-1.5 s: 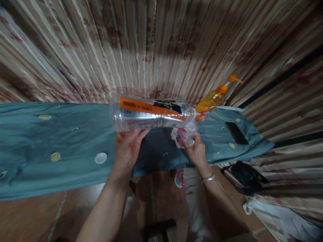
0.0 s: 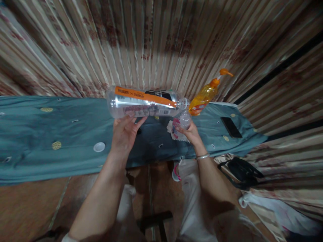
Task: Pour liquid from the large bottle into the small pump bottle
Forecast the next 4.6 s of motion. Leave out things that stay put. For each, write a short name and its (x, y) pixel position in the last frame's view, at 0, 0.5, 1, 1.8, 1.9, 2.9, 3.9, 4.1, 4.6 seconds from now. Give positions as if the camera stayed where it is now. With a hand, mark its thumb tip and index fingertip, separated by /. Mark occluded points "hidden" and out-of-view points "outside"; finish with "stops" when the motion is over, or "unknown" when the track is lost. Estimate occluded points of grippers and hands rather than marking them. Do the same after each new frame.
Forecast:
left hand: (134, 114)/(129, 112) (137, 113)/(131, 111) (135, 109)/(132, 110) (133, 107)/(132, 108) (132, 107)/(131, 107) (131, 108)/(131, 107) (139, 110)/(134, 110) stops

